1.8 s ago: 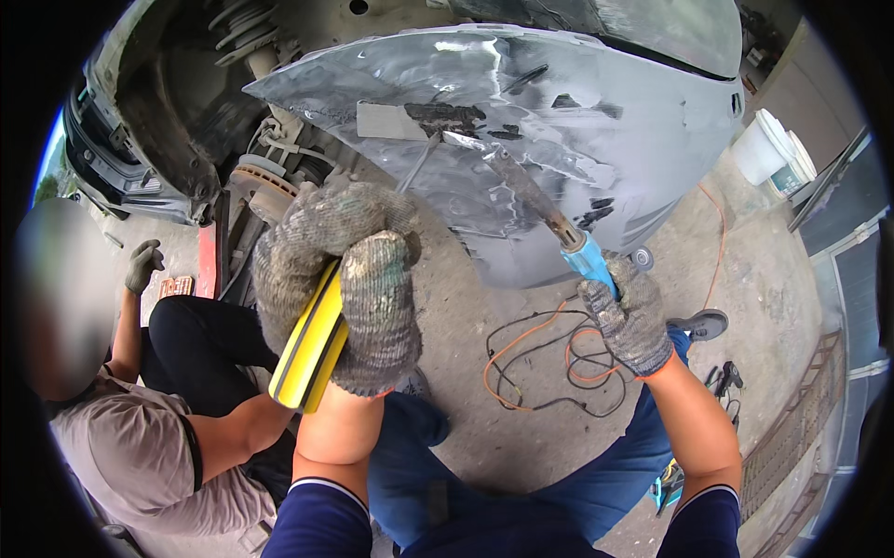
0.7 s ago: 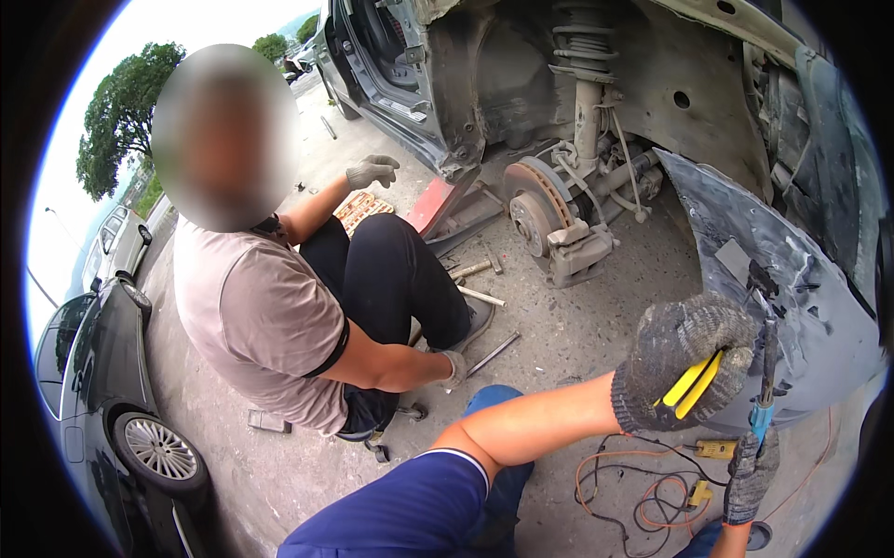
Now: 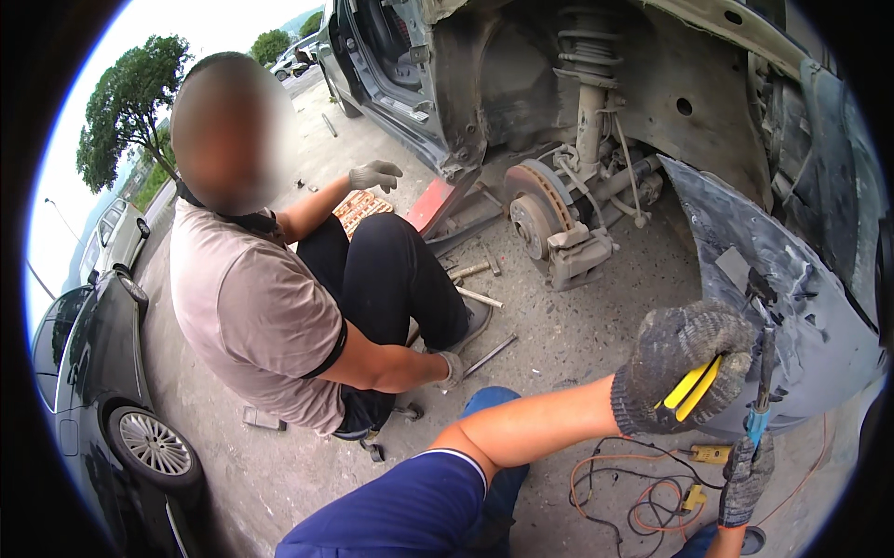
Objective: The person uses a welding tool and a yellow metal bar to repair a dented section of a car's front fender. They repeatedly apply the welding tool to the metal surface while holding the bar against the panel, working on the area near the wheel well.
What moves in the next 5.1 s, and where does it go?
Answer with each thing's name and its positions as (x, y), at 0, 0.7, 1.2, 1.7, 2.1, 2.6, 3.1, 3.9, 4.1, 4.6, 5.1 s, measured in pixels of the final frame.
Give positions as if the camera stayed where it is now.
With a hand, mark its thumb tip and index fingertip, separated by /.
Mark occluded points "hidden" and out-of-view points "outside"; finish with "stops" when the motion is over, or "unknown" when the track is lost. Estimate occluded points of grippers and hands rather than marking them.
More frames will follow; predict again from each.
yellow and black handled screwdriver: (700, 381) (669, 368) (676, 369) (668, 368) (667, 368) (667, 371) (668, 372) (670, 370) (671, 370) (672, 370) (676, 377)
left hand: (739, 356)/(746, 341) (724, 358)/(720, 324) (729, 360)/(725, 325) (723, 355)/(718, 322) (721, 355)/(716, 324) (722, 361)/(718, 325) (723, 367)/(719, 331) (724, 359)/(723, 326) (724, 360)/(724, 328) (725, 365)/(725, 330) (726, 365)/(728, 339)

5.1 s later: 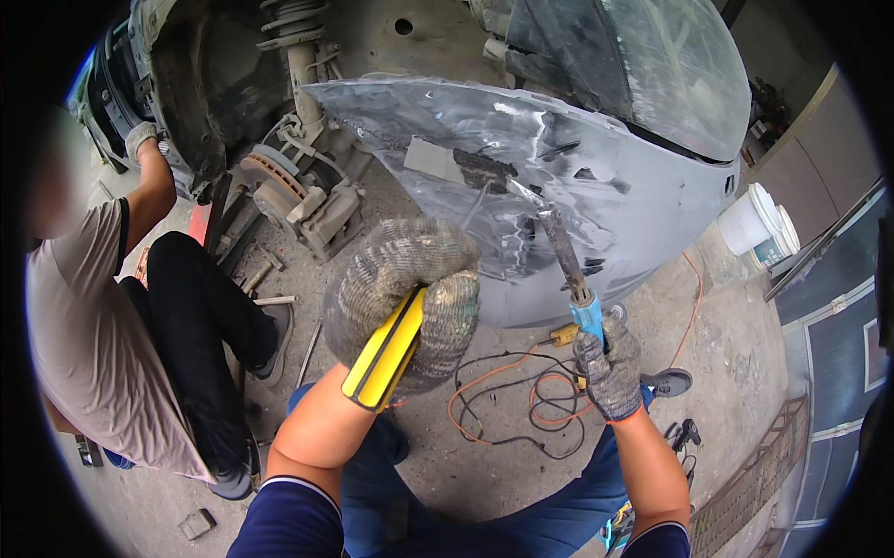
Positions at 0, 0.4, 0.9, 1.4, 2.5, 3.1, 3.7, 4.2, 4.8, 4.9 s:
yellow and black handled screwdriver: (394, 332) (396, 330) (393, 331) (377, 322) (377, 325) (365, 326) (334, 320) (322, 311) stops
blue-handled plastic welding iron: (573, 273) (564, 273) (563, 270) (558, 272) (558, 270) (557, 268) (561, 261) (559, 252) (574, 234) (572, 233)
left hand: (462, 287)/(449, 255) (465, 284)/(456, 250) (466, 287)/(449, 251) (447, 272)/(436, 243) (449, 282)/(422, 246) (443, 279)/(415, 242) (414, 269)/(382, 229) (402, 257)/(373, 225) stops
right hand: (577, 337)/(584, 318) (570, 337)/(581, 313) (571, 332)/(581, 309) (565, 336)/(575, 314) (568, 334)/(577, 311) (567, 331)/(577, 307) (567, 328)/(574, 308) (570, 316)/(579, 300) (597, 292)/(602, 269) (597, 293)/(602, 270)

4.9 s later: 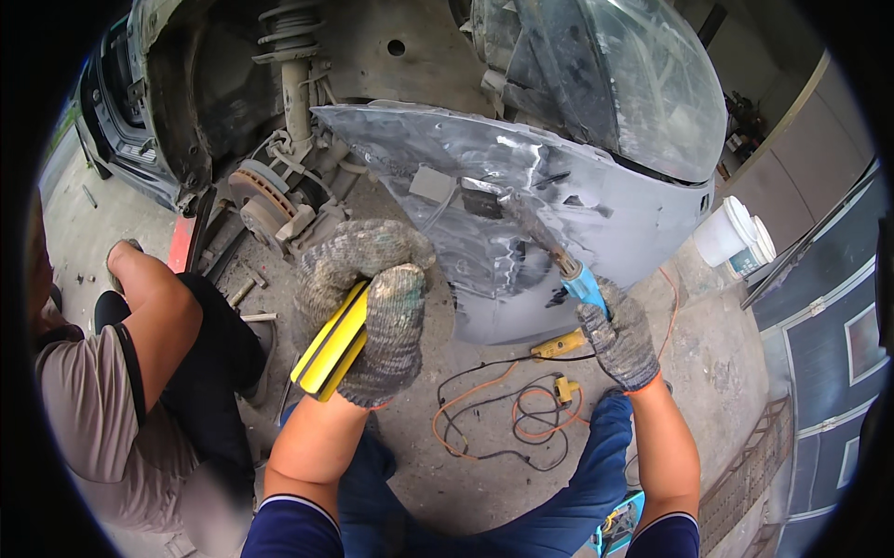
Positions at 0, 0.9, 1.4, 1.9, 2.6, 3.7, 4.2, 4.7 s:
yellow and black handled screwdriver: (341, 326) (343, 332) (345, 335) (348, 334) (347, 336) (349, 338) (357, 341) (356, 339)
left hand: (418, 280)/(389, 252) (419, 286)/(393, 254) (420, 289)/(393, 254) (424, 287)/(392, 254) (419, 291)/(390, 260) (421, 285)/(398, 252) (434, 297)/(402, 262) (433, 295)/(395, 256)
right hand: (580, 310)/(584, 288) (576, 311)/(585, 283) (576, 313)/(586, 280) (576, 313)/(585, 282) (574, 317)/(582, 284) (572, 322)/(581, 288) (568, 325)/(574, 294) (566, 330)/(571, 301)

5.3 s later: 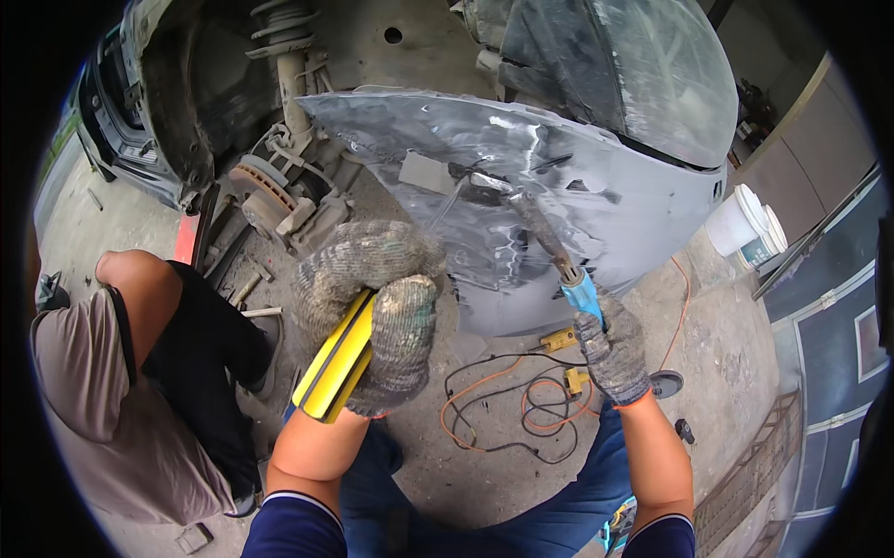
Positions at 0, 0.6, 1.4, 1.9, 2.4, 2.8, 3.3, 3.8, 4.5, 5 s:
yellow and black handled screwdriver: (345, 339) (356, 337) (356, 338) (353, 333) (357, 339) (357, 336) (351, 332) (340, 326) (340, 313) (354, 324)
left hand: (428, 292)/(392, 250) (437, 281)/(404, 246) (435, 282)/(410, 244) (432, 277)/(404, 239) (434, 280)/(409, 245) (427, 276)/(420, 255) (424, 270)/(421, 251) (412, 269)/(405, 246) (423, 266)/(398, 228) (426, 261)/(423, 246)

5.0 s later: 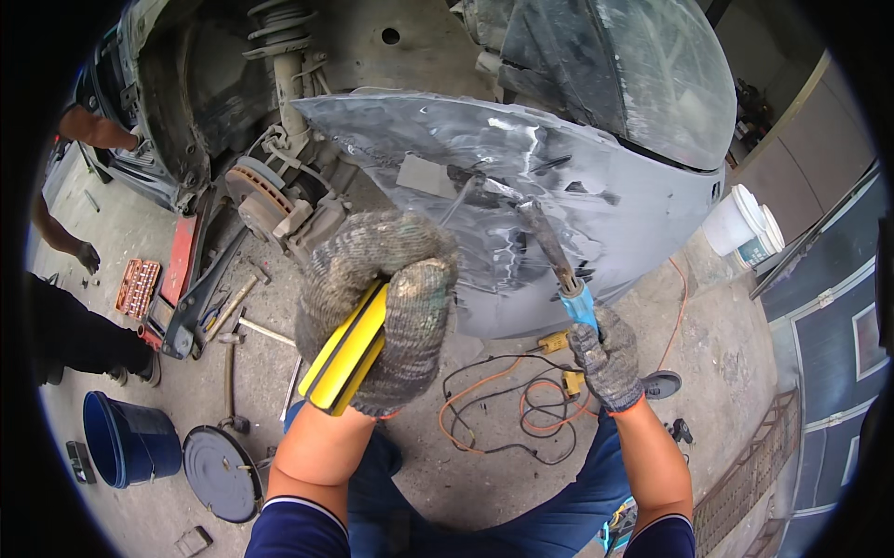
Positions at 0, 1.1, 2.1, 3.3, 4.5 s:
yellow and black handled screwdriver: (355, 332) (354, 329) (351, 326) (353, 331) (313, 335)
left hand: (429, 267)/(425, 251) (430, 260)/(429, 252) (422, 267)/(421, 239) (424, 274)/(413, 236) (399, 282)/(368, 235)

